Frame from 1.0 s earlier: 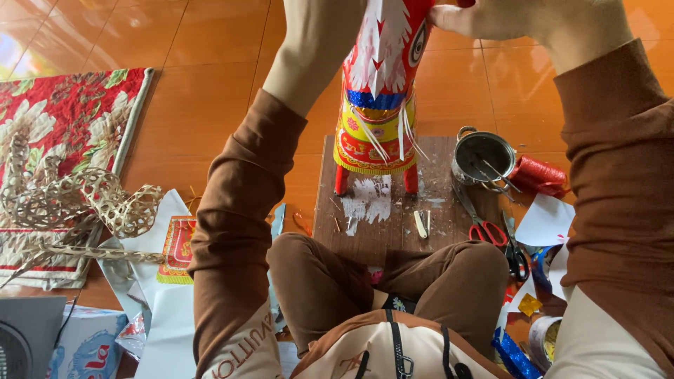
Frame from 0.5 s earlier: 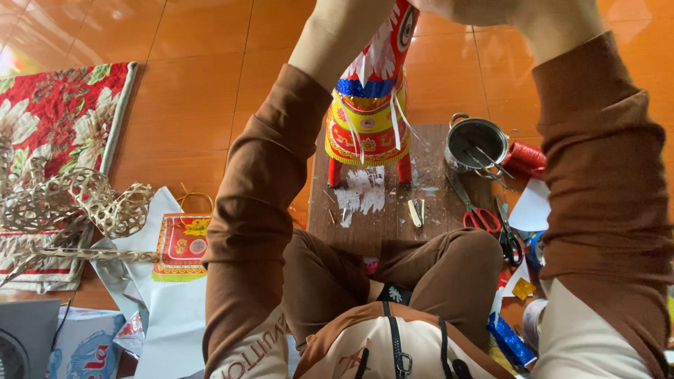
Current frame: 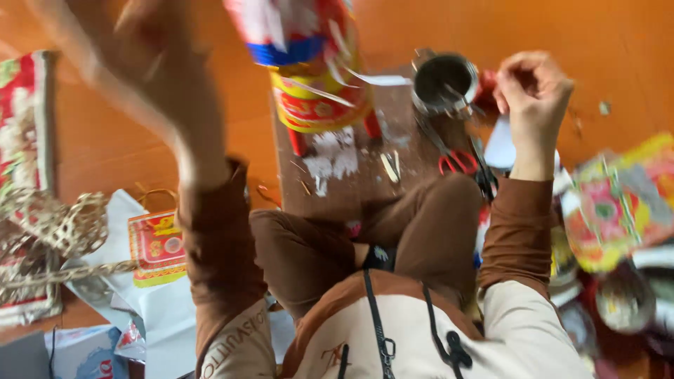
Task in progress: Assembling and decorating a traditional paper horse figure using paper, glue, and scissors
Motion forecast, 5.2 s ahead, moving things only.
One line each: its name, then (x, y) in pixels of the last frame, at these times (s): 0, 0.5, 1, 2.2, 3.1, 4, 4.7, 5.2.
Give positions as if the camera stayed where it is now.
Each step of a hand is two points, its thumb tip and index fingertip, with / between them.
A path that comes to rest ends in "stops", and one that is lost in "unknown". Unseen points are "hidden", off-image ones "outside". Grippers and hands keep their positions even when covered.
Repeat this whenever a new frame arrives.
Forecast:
stack of yellow patterned paper cutouts: hidden (530, 238) (530, 238) (530, 238) (538, 245) (523, 255) stops
left hand: outside (372, 207)/(371, 206) (406, 255)/(425, 242) (401, 254)/(424, 243) (399, 258)/(422, 247) (401, 259)/(421, 250) (400, 259)/(409, 254) (346, 217)/(345, 211)
right hand: (501, 74)/(507, 70) (543, 242)/(540, 250) (535, 239)/(540, 229) (548, 291)/(551, 281) (529, 251)/(534, 244) (530, 199)/(523, 197) (464, 213)/(462, 207) (391, 190)/(386, 191)

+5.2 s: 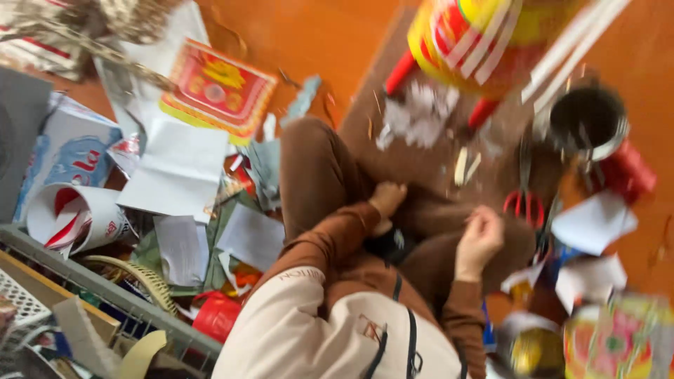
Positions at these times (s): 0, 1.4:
right hand: (478, 214)/(474, 211) (439, 186)/(439, 183)

